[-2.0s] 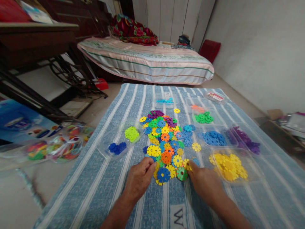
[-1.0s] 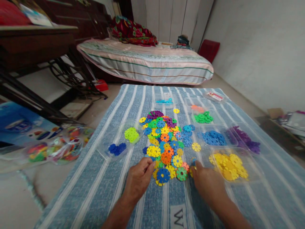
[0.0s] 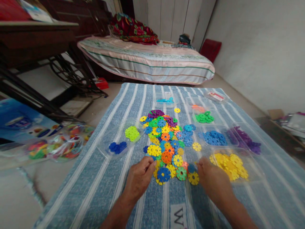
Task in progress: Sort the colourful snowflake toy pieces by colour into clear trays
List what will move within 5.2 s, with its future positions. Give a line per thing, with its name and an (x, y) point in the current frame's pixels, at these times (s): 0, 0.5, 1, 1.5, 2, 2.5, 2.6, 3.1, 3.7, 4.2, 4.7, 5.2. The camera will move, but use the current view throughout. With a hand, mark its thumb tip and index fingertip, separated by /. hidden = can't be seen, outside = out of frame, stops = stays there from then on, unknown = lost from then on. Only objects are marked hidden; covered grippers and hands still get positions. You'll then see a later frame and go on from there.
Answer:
yellow snowflake piece: (181, 151) (181, 151) (182, 154) (182, 156) (234, 157) hidden hidden hidden hidden hidden hidden hidden
yellow snowflake piece: hidden hidden hidden hidden (158, 167) (157, 165) (158, 164) (158, 165) (236, 164) hidden hidden hidden
green snowflake piece: (181, 173) (181, 173) (181, 173) (181, 173) (181, 173) (181, 173) (181, 173) (181, 173) (181, 173) (183, 174) (182, 178) (215, 125)
blue snowflake piece: (163, 174) (163, 174) (163, 174) (163, 174) (163, 174) (163, 174) (163, 174) (163, 174) (161, 171) (161, 171) (159, 166) (158, 167)
left hand: (155, 163)/(154, 169) (155, 163)/(154, 167) (155, 162)/(154, 164) (155, 162)/(155, 163) (155, 163)/(155, 162) (157, 167)/(156, 170) (156, 167)/(155, 170) (157, 167)/(156, 170) (163, 174)/(164, 169) (163, 174)/(165, 166) (160, 170)/(161, 163) (159, 169)/(160, 161)
right hand: (201, 163)/(203, 168) (199, 163)/(198, 159) (184, 155)/(184, 151) (187, 157)/(187, 161) (231, 162)/(231, 164) (169, 171)/(167, 170) (166, 170)/(165, 167) (164, 166)/(163, 169) (230, 167)/(231, 168) (186, 178)/(184, 171) (186, 179)/(185, 175) (210, 130)/(213, 131)

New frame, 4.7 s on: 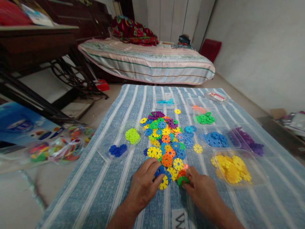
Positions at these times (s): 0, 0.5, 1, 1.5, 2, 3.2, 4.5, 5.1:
green snowflake piece: (183, 181) (215, 128) hidden hidden hidden hidden hidden hidden
blue snowflake piece: (160, 171) (159, 171) (150, 169) (149, 166) (212, 141) hidden hidden hidden
blue snowflake piece: hidden hidden (159, 171) (148, 165) (149, 166) (152, 166) (153, 168) (172, 159)
left hand: (161, 173)/(162, 166) (160, 172)/(161, 164) (153, 165)/(153, 160) (148, 162)/(148, 158) (148, 163)/(149, 159) (151, 164)/(147, 157) (154, 165)/(151, 161) (156, 167)/(154, 164)
right hand: (187, 183)/(186, 179) (212, 132)/(214, 133) (182, 168)/(180, 170) (160, 177)/(160, 172) (206, 143)/(207, 142) (157, 173)/(157, 168) (166, 169)/(165, 166) (177, 157)/(178, 163)

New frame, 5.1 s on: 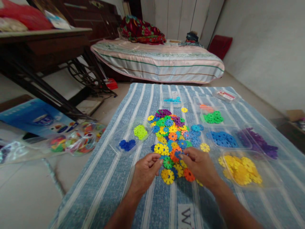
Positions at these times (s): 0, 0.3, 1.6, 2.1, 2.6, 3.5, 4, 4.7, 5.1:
blue snowflake piece: (179, 155) (221, 137) hidden hidden hidden hidden hidden hidden hidden
orange snowflake piece: (175, 157) (175, 157) (178, 153) (178, 155) (170, 164) (179, 151) (202, 104) hidden hidden
left hand: (163, 161)/(161, 159) (165, 163)/(163, 159) (161, 161)/(164, 158) (162, 161)/(164, 160) (167, 165)/(168, 164) (167, 162)/(167, 163) (163, 162)/(164, 163) (160, 160)/(161, 159) (156, 158)/(155, 150)
right hand: (184, 153)/(185, 159) (216, 138)/(217, 135) (181, 154)/(180, 158) (181, 155)/(181, 159) (174, 161)/(175, 169) (183, 149)/(183, 155) (201, 109)/(200, 110) (176, 156)/(178, 153) (182, 149)/(185, 155)

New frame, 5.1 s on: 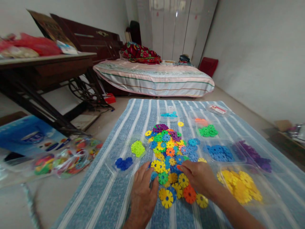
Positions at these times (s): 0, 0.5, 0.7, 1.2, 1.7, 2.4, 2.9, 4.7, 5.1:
orange snowflake piece: (180, 165) (204, 130) (204, 130) (201, 127) hidden hidden hidden hidden hidden
small orange snowflake piece: (191, 184) (191, 184) (191, 184) (191, 184) (191, 184) (191, 184) hidden (192, 186) (191, 178)
left hand: (155, 177)/(154, 168) (158, 181)/(157, 169) (161, 180)/(161, 169) (161, 162)/(162, 159) (157, 162)/(159, 159) (161, 164)/(161, 158) (164, 167)/(164, 157) (162, 165)/(164, 157) (162, 165)/(164, 157)
right hand: (181, 166)/(185, 172) (198, 144)/(197, 145) (198, 151)/(196, 152) (200, 129)/(204, 129) unknown

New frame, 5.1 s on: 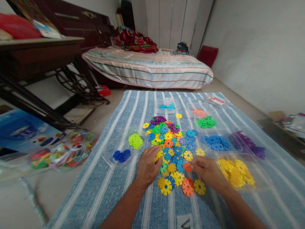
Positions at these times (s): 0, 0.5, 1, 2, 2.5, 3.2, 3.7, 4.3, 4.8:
small orange snowflake piece: (188, 167) (189, 166) (190, 164) (197, 114) hidden hidden hidden hidden hidden
large orange snowflake piece: (188, 187) (188, 187) (188, 187) (188, 187) (188, 187) (188, 187) (188, 187) (188, 184) (187, 174)
right hand: (191, 166)/(194, 170) (191, 165)/(194, 169) (193, 162)/(195, 168) (201, 119)/(200, 122) (191, 169)/(191, 169) (188, 175)/(190, 181) (202, 114)/(201, 114) (190, 189)/(189, 182) (189, 169)/(192, 173)

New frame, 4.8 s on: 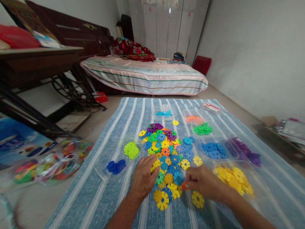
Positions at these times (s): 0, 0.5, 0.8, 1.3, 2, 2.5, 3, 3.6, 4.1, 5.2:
orange snowflake piece: hidden hidden hidden hidden hidden hidden hidden (177, 150) (179, 142) hidden
right hand: (187, 180)/(191, 184) (194, 145)/(193, 147) (181, 176)/(177, 175) (183, 181)/(182, 177) (176, 157)/(178, 155) (180, 151)/(182, 148) (178, 148)/(182, 149) (180, 148)/(180, 149) (182, 139)/(180, 143) (171, 166)/(169, 164)

